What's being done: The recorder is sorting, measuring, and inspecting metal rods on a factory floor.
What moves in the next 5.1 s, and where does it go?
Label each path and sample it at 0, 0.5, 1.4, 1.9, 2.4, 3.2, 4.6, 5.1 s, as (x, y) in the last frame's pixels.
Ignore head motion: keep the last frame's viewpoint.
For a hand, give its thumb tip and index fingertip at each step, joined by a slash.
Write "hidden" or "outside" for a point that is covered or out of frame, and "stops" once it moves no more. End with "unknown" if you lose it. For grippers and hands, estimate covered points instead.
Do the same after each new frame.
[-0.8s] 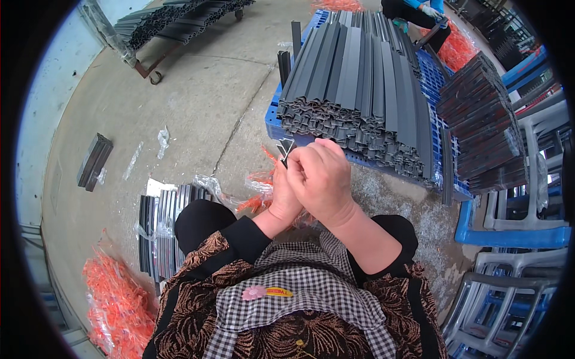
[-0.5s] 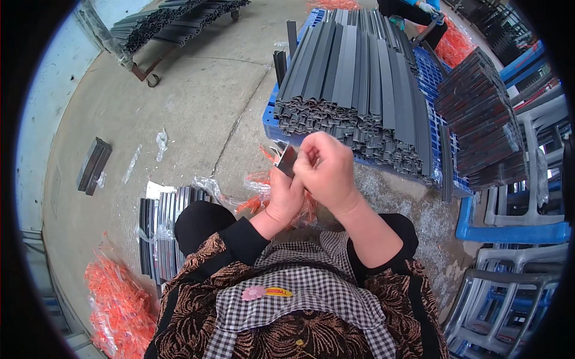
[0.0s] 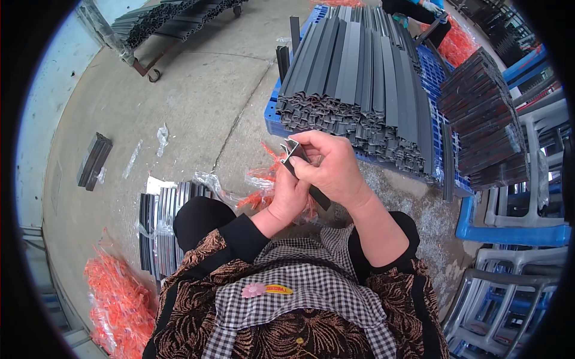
dark gray metal profile strip: (304, 176) (299, 161) (299, 161) (296, 156) (292, 156) (305, 166) (317, 184) (307, 186)
clear protective film with orange print: hidden hidden hidden hidden hidden (309, 148) hidden (319, 163)
left hand: (311, 169)/(314, 157) (315, 169)/(318, 154) (316, 168)/(318, 160) (316, 167)/(320, 159) (312, 163)/(315, 153) (306, 157)/(308, 149) (322, 174)/(324, 166) (315, 173)/(319, 164)
right hand: (300, 162)/(294, 145) (306, 157)/(301, 142) (309, 158)/(308, 155) (309, 161)/(311, 159) (304, 159)/(308, 157) (316, 153)/(319, 147) (322, 152)/(336, 158) (329, 157)/(335, 172)

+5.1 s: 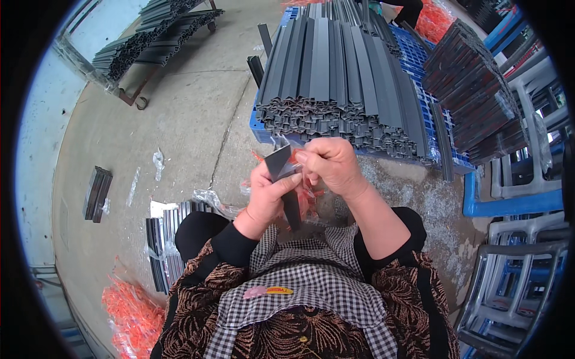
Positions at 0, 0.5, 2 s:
dark gray metal profile strip: (288, 190) (257, 178) (187, 175)
clear protective film with orange print: (293, 167) (260, 157) (316, 176)
left hand: (294, 176)/(297, 167) (202, 132)/(219, 139) (115, 159)/(128, 160)
right hand: (302, 159)/(311, 173) (285, 158)/(294, 171) (282, 180)/(283, 179)

